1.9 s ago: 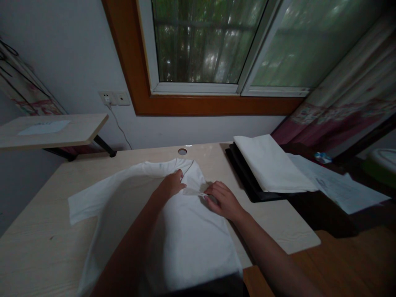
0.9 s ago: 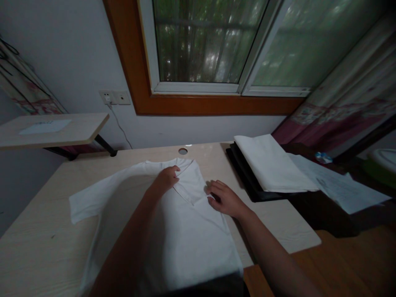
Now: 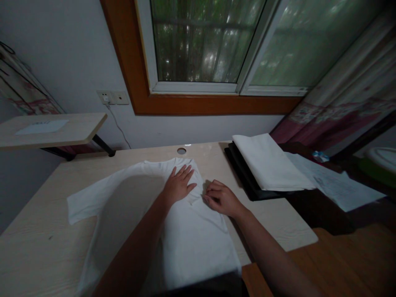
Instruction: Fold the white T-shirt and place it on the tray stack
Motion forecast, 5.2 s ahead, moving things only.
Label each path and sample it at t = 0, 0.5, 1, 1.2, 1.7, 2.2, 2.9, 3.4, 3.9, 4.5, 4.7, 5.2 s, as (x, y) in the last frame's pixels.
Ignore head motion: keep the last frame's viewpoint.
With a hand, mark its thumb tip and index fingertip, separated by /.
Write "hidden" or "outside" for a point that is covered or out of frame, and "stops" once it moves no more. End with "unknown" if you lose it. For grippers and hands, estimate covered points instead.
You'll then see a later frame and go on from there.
left hand: (195, 185)/(195, 172) (192, 183)/(191, 170) (193, 184)/(191, 170) (193, 184)/(191, 170) (192, 184)/(192, 170) (192, 187)/(193, 172) (187, 218)/(193, 200) (186, 218)/(195, 203) (183, 217)/(193, 204) (161, 197)/(164, 184) (144, 196)/(146, 182) (140, 186)/(142, 175)
right hand: (205, 198)/(207, 203) (205, 197)/(207, 202) (205, 197)/(200, 197) (205, 197)/(200, 197) (205, 197)/(200, 197) (207, 197)/(201, 196) (190, 186)/(187, 175) (188, 174)/(187, 163) (189, 177)/(188, 164) (195, 189)/(190, 175) (197, 187)/(192, 173) (199, 183)/(195, 169)

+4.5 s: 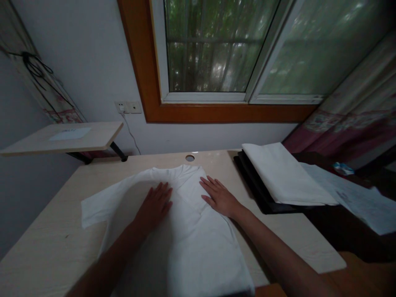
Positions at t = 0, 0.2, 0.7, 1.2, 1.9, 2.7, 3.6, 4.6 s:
left hand: (170, 204)/(173, 191) (154, 201)/(156, 188) (149, 192)/(152, 180) (114, 191)/(115, 181) (100, 192)/(95, 192) (102, 186)/(87, 178) (126, 211)/(128, 196) (122, 210)/(128, 206)

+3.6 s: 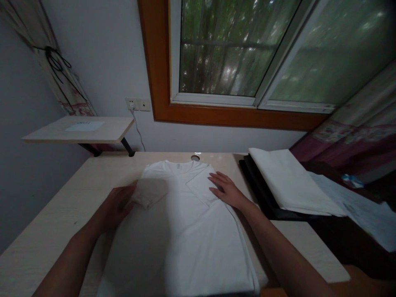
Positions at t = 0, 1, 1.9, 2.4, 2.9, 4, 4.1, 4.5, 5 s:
white T-shirt: (178, 232) (176, 234) (175, 235) (175, 235) (178, 234) (180, 217) (179, 216) (180, 213) (180, 211)
left hand: (133, 204)/(135, 189) (129, 202)/(134, 199) (128, 203)/(135, 200) (131, 201)/(136, 198) (160, 192)/(158, 180) (165, 174)/(161, 163) (165, 172)/(162, 163) stops
right hand: (211, 188)/(208, 178) (170, 188)/(168, 183) (144, 210)/(146, 207) (175, 192)/(172, 185) (203, 188)/(205, 177) (201, 169)/(204, 161) (201, 168)/(204, 160) unknown

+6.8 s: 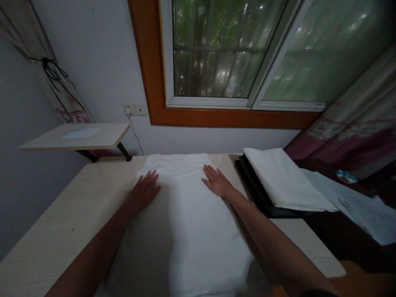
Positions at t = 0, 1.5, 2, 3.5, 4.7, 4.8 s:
white T-shirt: (179, 210) (179, 210) (181, 210) (180, 211) (179, 219) (180, 220)
left hand: (159, 187)/(159, 176) (177, 186)/(175, 176) (150, 196)/(150, 185) (154, 193)/(153, 182) unknown
right hand: (203, 180)/(203, 169) (181, 184)/(183, 174) (214, 187)/(214, 179) (204, 186)/(205, 178) (208, 200)/(209, 188) (208, 202)/(209, 189)

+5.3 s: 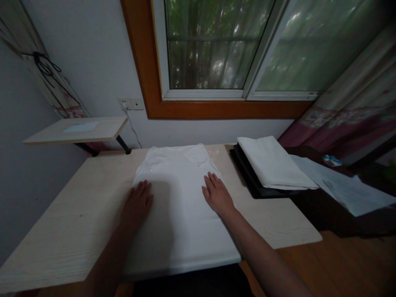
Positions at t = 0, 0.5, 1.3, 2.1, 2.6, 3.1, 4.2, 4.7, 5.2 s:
left hand: (151, 197)/(151, 185) (151, 197)/(151, 185) (151, 196)/(152, 185) (155, 198)/(157, 186) (155, 213)/(158, 197) (157, 188)/(157, 176) (168, 178)/(170, 173) (206, 162)/(208, 157) (205, 158)/(206, 156)

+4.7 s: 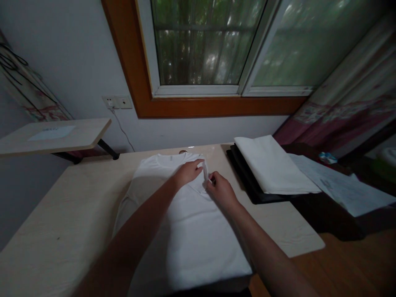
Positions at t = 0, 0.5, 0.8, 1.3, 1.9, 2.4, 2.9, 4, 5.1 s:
white T-shirt: (176, 221) (175, 218) (176, 218) (160, 221) (147, 227) (147, 227) (146, 227) (147, 224) (149, 223)
left hand: (202, 168)/(204, 162) (200, 162)/(201, 159) (188, 159)/(191, 152) (158, 153)/(160, 146) (140, 165)/(141, 158) (139, 164)/(140, 158) (140, 162)/(141, 158) (140, 160)/(141, 156) (141, 163)/(144, 157)
right hand: (209, 183)/(209, 181) (204, 184)/(204, 180) (196, 185)/(196, 178) (163, 187)/(161, 175) (137, 203)/(134, 191) (139, 203)/(139, 199) (127, 210)/(122, 205) (119, 218)/(118, 217) (156, 158)/(154, 154)

